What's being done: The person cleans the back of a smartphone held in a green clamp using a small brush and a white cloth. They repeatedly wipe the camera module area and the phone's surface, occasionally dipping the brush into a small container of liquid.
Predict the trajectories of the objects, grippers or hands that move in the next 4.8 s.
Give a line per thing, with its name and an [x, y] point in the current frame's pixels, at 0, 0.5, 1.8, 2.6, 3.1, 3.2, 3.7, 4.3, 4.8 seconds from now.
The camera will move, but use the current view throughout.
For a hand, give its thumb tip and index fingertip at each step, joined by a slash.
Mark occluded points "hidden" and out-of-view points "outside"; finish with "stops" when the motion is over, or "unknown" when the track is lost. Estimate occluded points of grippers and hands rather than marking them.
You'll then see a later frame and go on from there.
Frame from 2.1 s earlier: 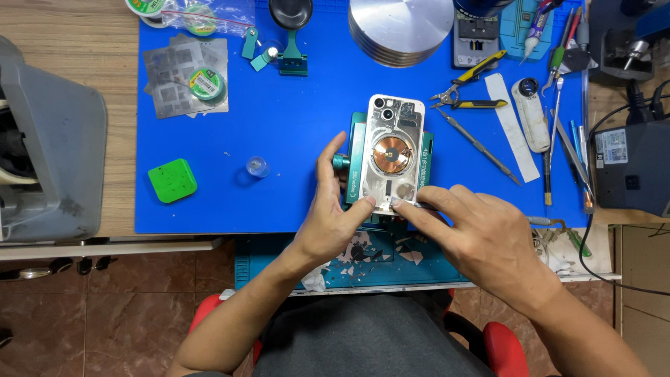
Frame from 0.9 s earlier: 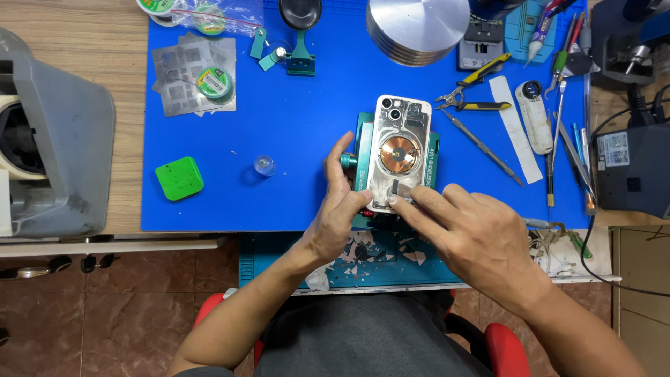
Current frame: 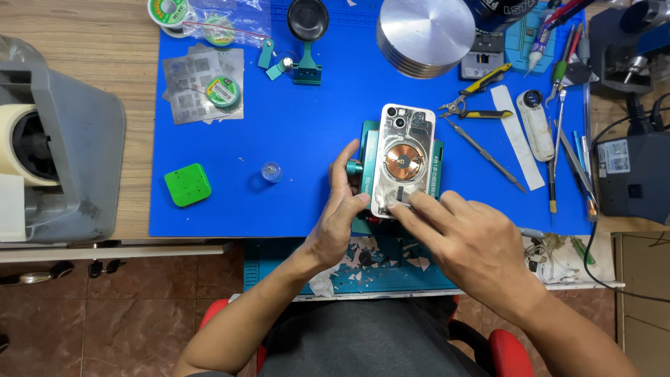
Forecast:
metal scraper knife: [461, 218] [462, 216] [480, 210] [485, 209] [488, 208] [488, 208] [485, 193] [490, 196] [487, 207]
left hand: [365, 195]/[357, 141] [358, 193]/[356, 140] [362, 184]/[361, 160] [398, 266]/[397, 263] [361, 197]/[361, 159] [384, 209]/[371, 161] [395, 219]/[375, 164] stops
right hand: [428, 213]/[400, 205] [420, 210]/[392, 197] [451, 195]/[417, 189] [426, 274]/[414, 261] [459, 220]/[423, 202] [453, 199]/[422, 192] [433, 195]/[417, 186] [430, 199]/[416, 188] [428, 197]/[413, 186]

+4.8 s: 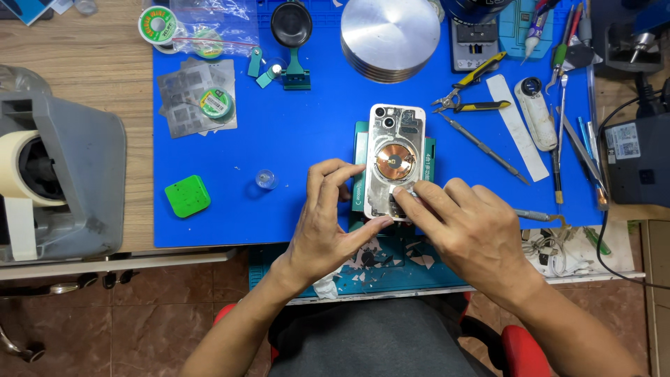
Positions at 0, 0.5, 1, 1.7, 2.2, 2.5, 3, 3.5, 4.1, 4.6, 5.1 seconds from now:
metal scraper knife: [476, 205] [477, 206] [471, 215] [485, 220] [486, 223] [475, 223] [469, 220] [460, 214] [478, 219] [440, 222] [471, 229]
left hand: [390, 222]/[362, 166] [390, 224]/[361, 166] [389, 226]/[389, 212] [375, 191]/[377, 202] [335, 215]/[306, 228] [361, 226]/[323, 237] [361, 220]/[373, 204] [331, 218]/[333, 209] [375, 228]/[348, 184] [374, 226]/[348, 179] [373, 229]/[345, 149]
right hand: [418, 198]/[401, 187] [418, 201]/[400, 192] [420, 230]/[403, 212] [476, 229]/[472, 211] [481, 232]/[475, 217] [446, 231]/[454, 205] [446, 227]/[448, 202] [454, 218]/[438, 204] [440, 215]/[418, 202] [416, 224]/[388, 210] [439, 224]/[446, 189]

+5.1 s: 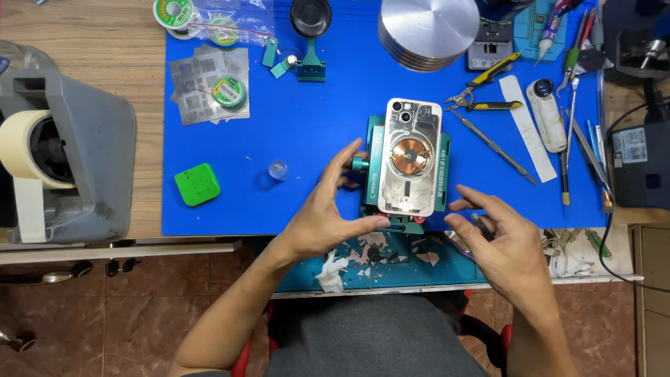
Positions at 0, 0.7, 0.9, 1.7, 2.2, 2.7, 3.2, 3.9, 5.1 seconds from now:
metal scraper knife: [482, 225] [496, 229] [494, 231] [476, 196] [487, 149] [485, 227] [496, 238] [500, 229] [514, 207]
left hand: [386, 221]/[359, 140] [388, 204]/[383, 201] [367, 226]/[350, 222] [363, 187]/[361, 168] [376, 202]/[373, 194] [394, 212]/[358, 179] [400, 212]/[409, 197] [405, 212]/[407, 185] [422, 245]/[376, 243]
right hand: [450, 219]/[457, 185] [469, 215]/[471, 191] [465, 216]/[466, 195] [455, 189]/[439, 171] [462, 153]/[443, 139] [483, 234]/[441, 197] [473, 229]/[435, 202] [469, 222]/[433, 196] [489, 212]/[471, 183]

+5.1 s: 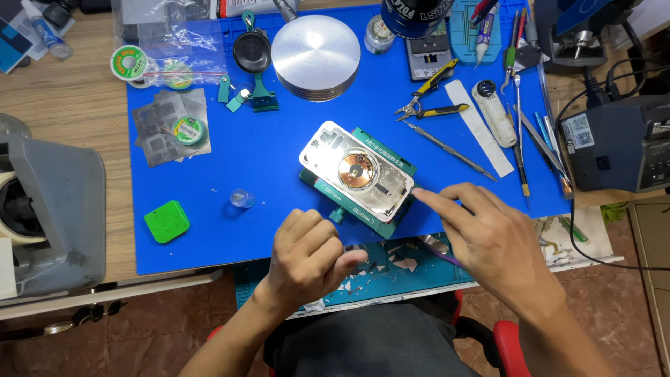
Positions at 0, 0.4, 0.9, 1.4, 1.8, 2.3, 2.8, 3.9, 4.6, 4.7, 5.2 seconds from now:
metal scraper knife: [461, 208] [451, 203] [446, 199] [445, 198] [441, 195] [475, 209] [484, 208] [462, 225] [440, 181] [441, 177] [423, 171]
left hand: [366, 257]/[329, 260] [333, 230]/[330, 219] [332, 218]/[330, 209] [330, 213]/[329, 203] [338, 209]/[336, 196] [428, 211]/[381, 156] [439, 229]/[399, 152] [317, 218]/[296, 183] [310, 199]/[304, 177] [303, 205]/[295, 185] [354, 228]/[344, 198]
right hand: [441, 216]/[417, 190] [448, 198]/[410, 180] [438, 195]/[406, 176] [439, 197]/[405, 173] [429, 189]/[398, 171] [464, 215]/[442, 190] [478, 215]/[462, 189] [438, 217]/[432, 197] [419, 171]/[409, 158] [426, 174]/[422, 149] [419, 170]/[412, 151]

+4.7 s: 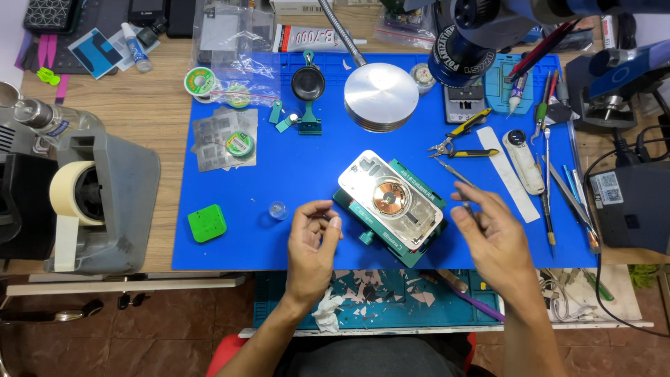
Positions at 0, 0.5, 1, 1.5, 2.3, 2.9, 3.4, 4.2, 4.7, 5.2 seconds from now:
metal scraper knife: [472, 213] [453, 205] [451, 249] [465, 243] [471, 255] [456, 244] [454, 241] [455, 242] [448, 243] [449, 241]
small clear dropper bottle: [277, 210] [277, 210] [277, 210] [277, 210] hidden hidden hidden [296, 214] [290, 216] [289, 214]
left hand: [337, 223]/[331, 204] [383, 250]/[375, 221] [374, 239]/[382, 193] [370, 239]/[350, 178] [336, 235]/[330, 208] [365, 255]/[358, 226] [371, 250]/[367, 221] [312, 219]/[297, 201] [305, 222]/[295, 203] [304, 221]/[293, 202]
right hand: [458, 208]/[455, 185] [451, 204]/[444, 186] [449, 250]/[455, 288] [464, 249]/[453, 221] [433, 256]/[418, 232] [419, 251]/[400, 234] [422, 249]/[404, 232] [426, 248]/[406, 232] [421, 250]/[396, 234] [421, 248]/[395, 235]

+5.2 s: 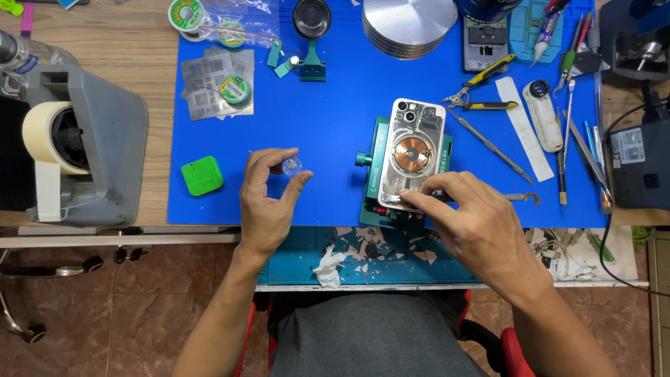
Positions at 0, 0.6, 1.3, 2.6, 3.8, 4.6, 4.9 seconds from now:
smartphone with exposed back: [412, 155] [412, 155] [412, 155] [413, 156] [423, 162] [427, 162] [431, 161]
green phone clamp: [408, 169] [408, 169] [408, 169] [410, 168] [416, 170] [419, 171] [422, 170]
metal scraper knife: [463, 196] [494, 195] [505, 210] [515, 187] [458, 144] [466, 149] [478, 154]
left hand: [307, 174]/[296, 153] [305, 170]/[295, 143] [307, 173]/[293, 143] [448, 204]/[370, 173] [437, 231]/[370, 154] stops
right hand: [431, 204]/[406, 189] [461, 200]/[446, 182] [460, 222]/[453, 201] [479, 196]/[466, 177] [428, 165]/[404, 167] [440, 182]/[420, 182] [447, 189]/[426, 188]

